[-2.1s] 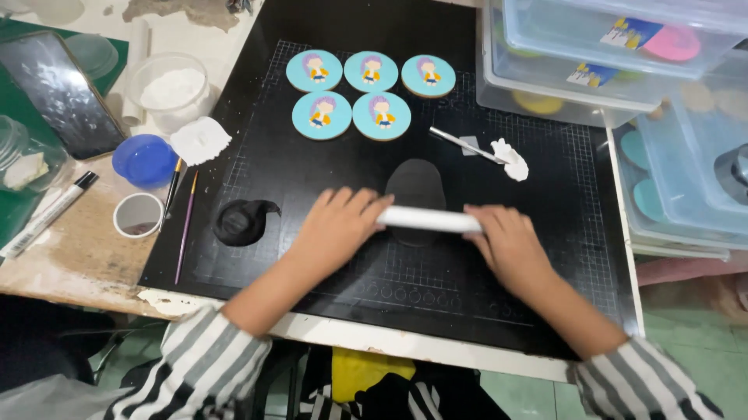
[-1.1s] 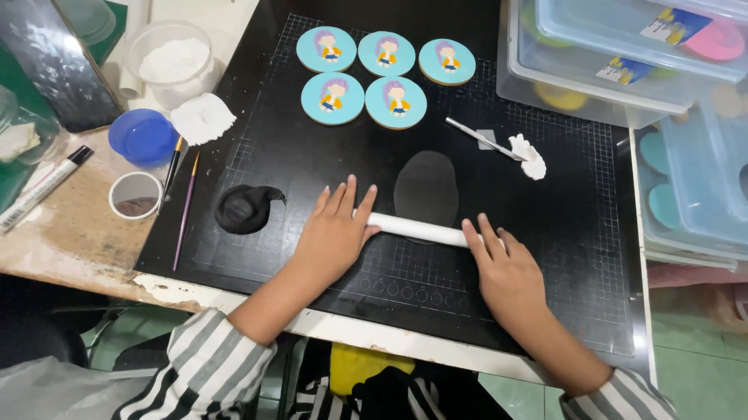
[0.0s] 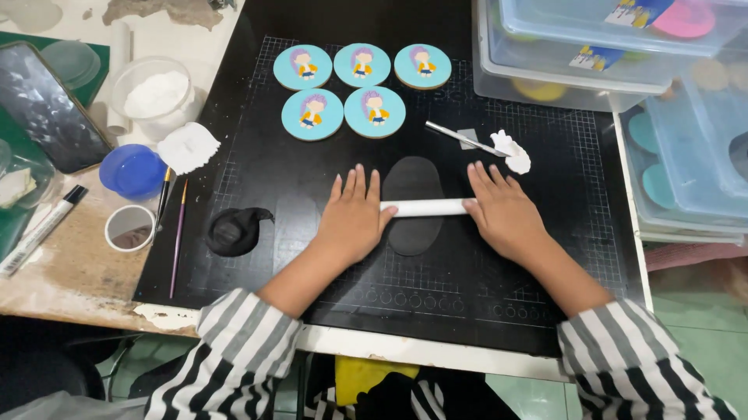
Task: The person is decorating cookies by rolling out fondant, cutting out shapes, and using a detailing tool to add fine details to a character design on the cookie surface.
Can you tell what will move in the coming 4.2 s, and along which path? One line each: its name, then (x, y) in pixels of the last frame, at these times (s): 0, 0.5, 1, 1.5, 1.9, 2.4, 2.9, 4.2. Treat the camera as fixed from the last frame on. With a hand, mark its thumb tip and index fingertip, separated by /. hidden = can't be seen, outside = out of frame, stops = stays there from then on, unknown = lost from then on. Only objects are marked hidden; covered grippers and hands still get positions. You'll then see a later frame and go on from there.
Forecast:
white rolling pin: (428, 208) (435, 259) (419, 187) (405, 248) (440, 248) (569, 157) (563, 166) (548, 175)
small white character-shaped cutter: (512, 153) (512, 153) (512, 153) (512, 153) (512, 153) (512, 153) (512, 153) (414, 259)
left hand: (393, 205)/(374, 173) (359, 269)/(386, 251) (372, 139)/(364, 129) (356, 255)/(353, 218) (355, 276)/(373, 256) (355, 264)/(366, 258) (352, 264)/(366, 255) (399, 252)/(406, 262)
right hand: (465, 199)/(470, 168) (512, 275)/(488, 257) (461, 150)/(463, 132) (479, 267)/(450, 245) (534, 284)/(509, 254) (603, 213)/(606, 181) (538, 141)/(535, 143) (409, 252)/(400, 241)

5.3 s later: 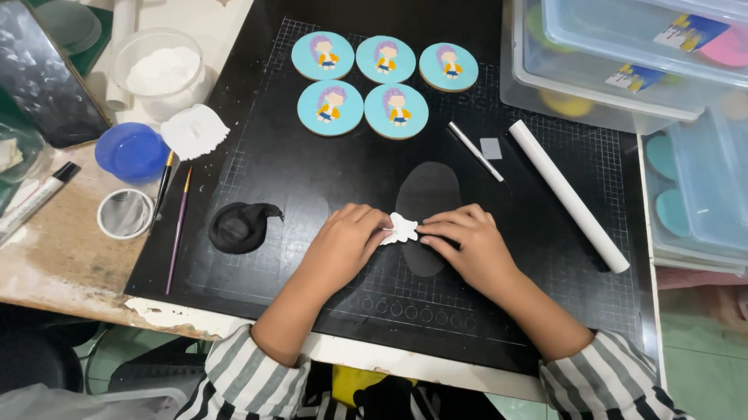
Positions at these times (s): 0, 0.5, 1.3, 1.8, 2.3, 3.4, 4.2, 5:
small white character-shaped cutter: (395, 230) (394, 232) (391, 235) (390, 230) (392, 229) (389, 232) (387, 212) (390, 212)
left hand: (384, 235)/(388, 227) (383, 237)/(387, 228) (383, 242)/(388, 230) (382, 243)/(395, 238) (385, 241)/(395, 237) (383, 237)/(382, 234) (381, 219)/(382, 216) (383, 214)/(384, 213)
right hand: (426, 238)/(421, 229) (427, 242)/(417, 234) (422, 246)/(415, 239) (432, 240)/(416, 243) (435, 244)/(420, 243) (445, 238)/(416, 235) (450, 223)/(418, 210) (444, 222)/(416, 212)

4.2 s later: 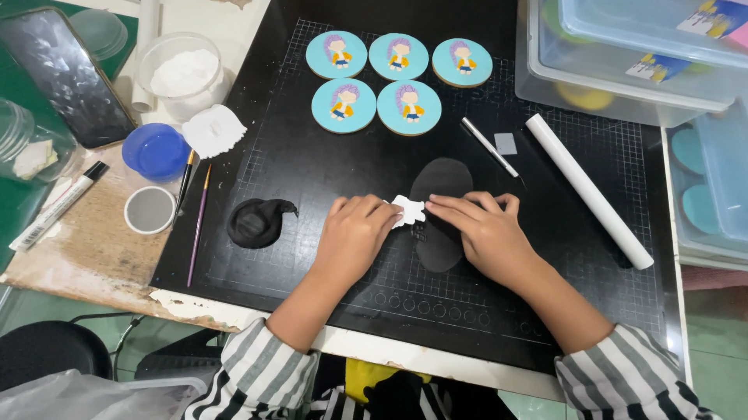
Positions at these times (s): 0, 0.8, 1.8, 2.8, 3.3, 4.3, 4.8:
small white character-shaped cutter: (402, 211) (405, 211) (401, 206) (406, 210) (403, 212) (409, 192) (412, 190)
left hand: (395, 219)/(397, 215) (398, 214)/(399, 212) (396, 218)/(406, 215) (398, 216)/(398, 211) (394, 218)/(394, 215) (399, 196)/(400, 193) (405, 192)/(406, 187)
right hand: (466, 222)/(433, 209) (460, 221)/(431, 211) (450, 215)/(431, 219) (459, 219)/(433, 217) (472, 217)/(453, 211) (469, 212)/(451, 203) (458, 210)/(436, 195)

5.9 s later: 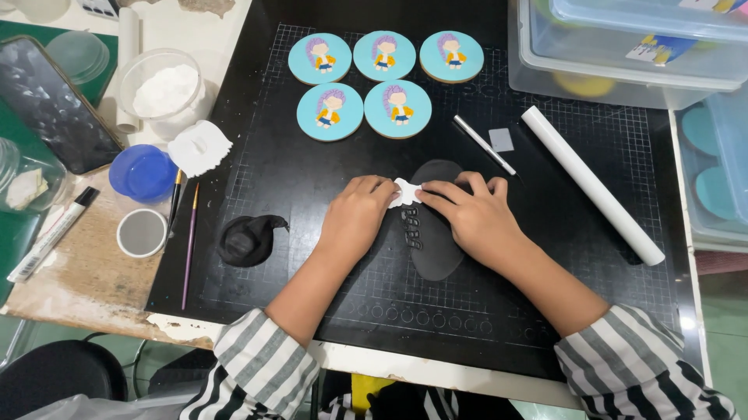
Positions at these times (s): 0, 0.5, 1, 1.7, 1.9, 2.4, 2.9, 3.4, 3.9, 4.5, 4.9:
small white character-shaped cutter: (401, 192) (402, 194) (406, 192) (405, 190) (406, 190) (406, 191) (399, 191) (401, 192) (398, 179) (444, 196) (465, 180)
left hand: (392, 197)/(393, 192) (394, 196)/(400, 196) (388, 201)/(403, 200) (393, 201)/(403, 199) (396, 200)/(405, 198) (394, 201)/(404, 199) (394, 195)/(396, 184) (393, 195)/(395, 190) (388, 184)/(391, 179) (435, 195)/(438, 191) (451, 178)/(442, 164)
right hand: (451, 205)/(425, 199) (449, 201)/(427, 202) (454, 206)/(429, 201) (445, 206)/(429, 200) (441, 208)/(427, 201) (443, 203)/(427, 194) (481, 197)/(448, 181) (485, 198)/(453, 185) (486, 198)/(454, 184) (462, 187)/(452, 164) (470, 189)/(462, 157)

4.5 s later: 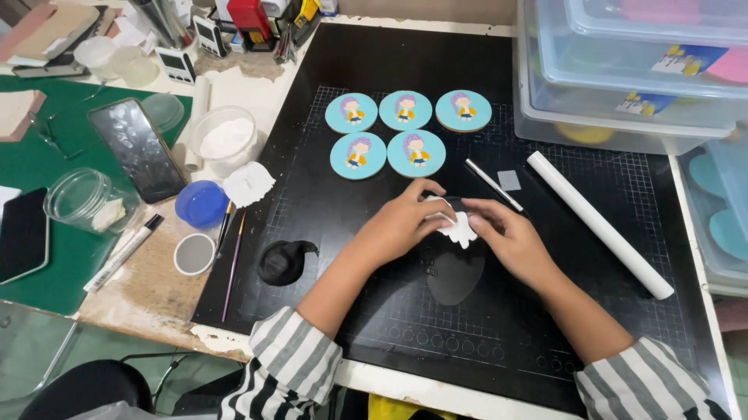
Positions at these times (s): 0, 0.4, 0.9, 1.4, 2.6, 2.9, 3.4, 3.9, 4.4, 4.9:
small white character-shaped cutter: (455, 226) (474, 214) (472, 229) (461, 224) (457, 227) (455, 228) (453, 230) (457, 229) stops
left hand: (446, 225)/(449, 221) (460, 211)/(453, 200) (431, 209)/(434, 198) (403, 208)/(406, 203) (431, 234)/(443, 233) (426, 230)/(441, 233) (431, 232)/(434, 237) (438, 231)/(441, 229) (421, 235)/(441, 221) (381, 232)/(405, 212)
right hand: (470, 219)/(462, 200) (479, 222)/(471, 194) (480, 229)/(478, 222) (471, 220)/(465, 216) (462, 231)/(458, 224) (458, 230)/(456, 227) (459, 232)/(457, 230) (463, 226)/(462, 224) (463, 222)/(460, 216) (463, 221)/(460, 217)

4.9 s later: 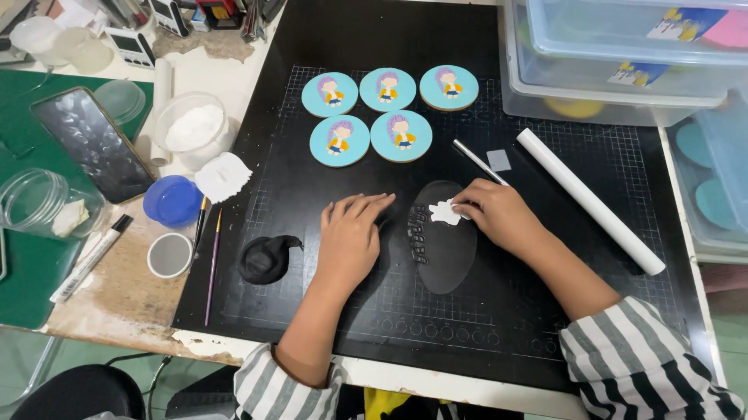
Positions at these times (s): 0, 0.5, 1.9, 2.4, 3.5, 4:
small white character-shaped cutter: (450, 212) (449, 213) (454, 232) (454, 232) (448, 237) (453, 234)
left hand: (369, 223)/(393, 201) (363, 224)/(389, 200) (395, 251)/(404, 234) (398, 254)/(409, 238) (422, 246)/(432, 240) (434, 242)/(438, 242)
right hand: (455, 206)/(452, 202) (456, 205)/(452, 202) (464, 230)/(459, 224) (465, 230)/(460, 224) (448, 236)/(448, 235) (461, 234)/(459, 229)

